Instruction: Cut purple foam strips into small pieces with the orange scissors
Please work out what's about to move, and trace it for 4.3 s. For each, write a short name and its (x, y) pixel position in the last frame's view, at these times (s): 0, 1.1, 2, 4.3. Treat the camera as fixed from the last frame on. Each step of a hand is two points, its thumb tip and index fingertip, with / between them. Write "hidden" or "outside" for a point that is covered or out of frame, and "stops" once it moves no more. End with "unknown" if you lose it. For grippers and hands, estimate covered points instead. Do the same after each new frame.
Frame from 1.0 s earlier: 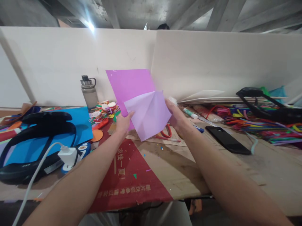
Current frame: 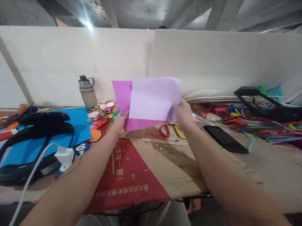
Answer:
magenta sheet: (126, 102) (118, 92) (136, 91) (143, 125)
lavender sheet: (155, 99) (167, 93) (158, 125) (158, 125)
left hand: (131, 111)/(130, 107) (120, 103)/(117, 101) (126, 103)/(123, 100) (153, 132)/(156, 129)
right hand: (173, 105)/(172, 101) (184, 102)/(186, 98) (172, 97)/(169, 100) unknown

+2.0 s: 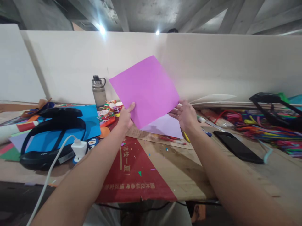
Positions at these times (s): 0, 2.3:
magenta sheet: (146, 91) (154, 124)
left hand: (136, 102)/(133, 99) (163, 131)/(166, 129)

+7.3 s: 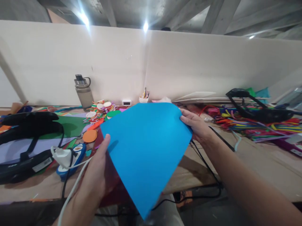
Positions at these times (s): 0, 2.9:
large blue sheet: (146, 148) outside
left hand: (113, 133)/(122, 133) (137, 170)/(146, 157)
right hand: (178, 117)/(170, 114) outside

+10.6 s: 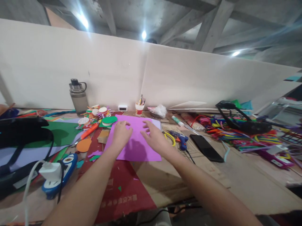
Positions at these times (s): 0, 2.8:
magenta sheet: (135, 138) (163, 106)
left hand: (130, 128)/(131, 125) (127, 114)/(121, 111)

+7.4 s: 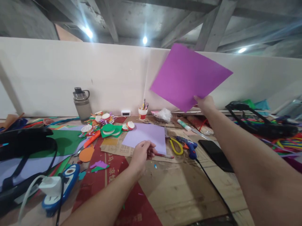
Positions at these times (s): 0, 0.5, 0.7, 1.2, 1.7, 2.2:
magenta sheet: (189, 77) (196, 83) (193, 83) (184, 93) (173, 106) (170, 108)
right hand: (193, 97)/(194, 96) (210, 96)/(211, 92) (211, 93)/(211, 89) (209, 85)/(203, 85) (186, 88)/(182, 89) (174, 91)/(175, 89)

